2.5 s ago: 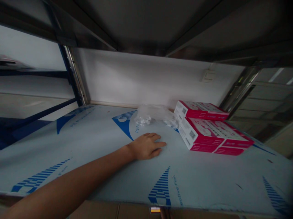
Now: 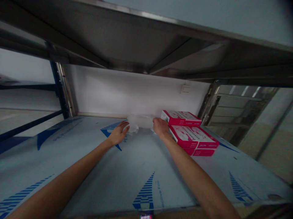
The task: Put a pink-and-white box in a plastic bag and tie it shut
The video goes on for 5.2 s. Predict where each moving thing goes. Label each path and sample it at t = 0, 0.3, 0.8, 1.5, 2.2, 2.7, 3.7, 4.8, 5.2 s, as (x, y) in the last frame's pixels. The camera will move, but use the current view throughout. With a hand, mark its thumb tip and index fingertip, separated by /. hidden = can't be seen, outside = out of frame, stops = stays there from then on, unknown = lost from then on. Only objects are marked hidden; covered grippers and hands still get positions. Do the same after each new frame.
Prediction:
clear plastic bag: (141, 123) (139, 123) (142, 126) (143, 132) (139, 132) (140, 134) (152, 138) (150, 144) (150, 144)
pink-and-white box: (185, 136) (185, 136) (185, 136) (185, 136) (185, 136) (185, 136) (184, 134) (148, 124) (151, 128)
left hand: (129, 127)/(130, 125) (125, 120)/(123, 122) (119, 132)/(128, 131) (132, 134)/(129, 133) (117, 130)/(122, 128) (123, 132)/(127, 126) (152, 160)/(154, 150) (130, 125)/(137, 114) (139, 129)/(138, 114)
right hand: (156, 123)/(154, 122) (154, 116)/(152, 113) (159, 127)/(150, 127) (154, 130)/(151, 130) (157, 134)/(148, 124) (157, 138)/(148, 123) (172, 141)/(171, 129) (162, 127)/(158, 118) (161, 122)/(160, 115)

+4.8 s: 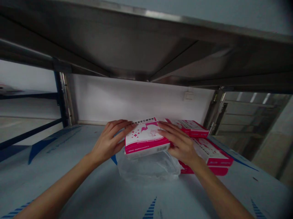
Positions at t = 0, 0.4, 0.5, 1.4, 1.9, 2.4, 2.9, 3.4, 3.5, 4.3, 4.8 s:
clear plastic bag: (149, 165) (149, 165) (149, 165) (149, 165) (152, 161) (151, 158) (149, 156) (146, 160) (147, 161) (146, 161) (144, 163)
pink-and-white box: (147, 138) (152, 142) (151, 142) (150, 162) (147, 163) (147, 165) (147, 164) (146, 167) stops
left hand: (129, 138)/(135, 126) (138, 144)/(138, 125) (136, 141)/(136, 124) (142, 151)/(145, 147) (139, 152)/(137, 148) (123, 165)/(132, 147) (127, 145)/(128, 140) (132, 146)/(133, 150) (134, 143)/(137, 144) (143, 146)/(145, 157) (141, 139)/(141, 145)
right hand: (164, 141)/(159, 132) (163, 135)/(162, 126) (163, 134)/(161, 127) (162, 156)/(156, 145) (175, 154)/(162, 139) (177, 130)/(176, 127) (171, 135)/(168, 128) (170, 136)/(171, 132) (168, 137)/(169, 133) (140, 139)/(138, 137) (147, 142)/(147, 144)

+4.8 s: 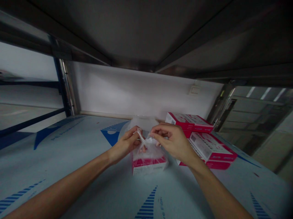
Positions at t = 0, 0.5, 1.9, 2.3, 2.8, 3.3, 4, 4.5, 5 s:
clear plastic bag: (149, 153) (142, 154) (148, 154) stops
pink-and-white box: (149, 159) (143, 162) (148, 161) stops
left hand: (143, 131)/(143, 136) (141, 134)/(142, 143) (142, 162)/(147, 139) (137, 174)/(151, 147) (137, 168)/(148, 148) (138, 170)/(150, 146) (138, 168)/(150, 146) (139, 168)/(150, 145) (137, 177)/(152, 144)
right hand: (150, 134)/(149, 135) (145, 163)/(138, 165) (151, 129)/(153, 126) (150, 139)/(148, 136) (154, 144)/(154, 145) (158, 137)/(161, 136) (156, 140)/(157, 142) (160, 142)/(160, 141) (156, 141)/(156, 143)

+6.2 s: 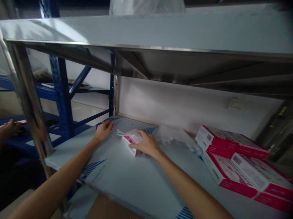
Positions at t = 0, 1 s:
clear plastic bag: (132, 139) (113, 124)
pink-and-white box: (132, 144) (109, 126)
right hand: (129, 147)/(137, 133) (122, 158)/(120, 144)

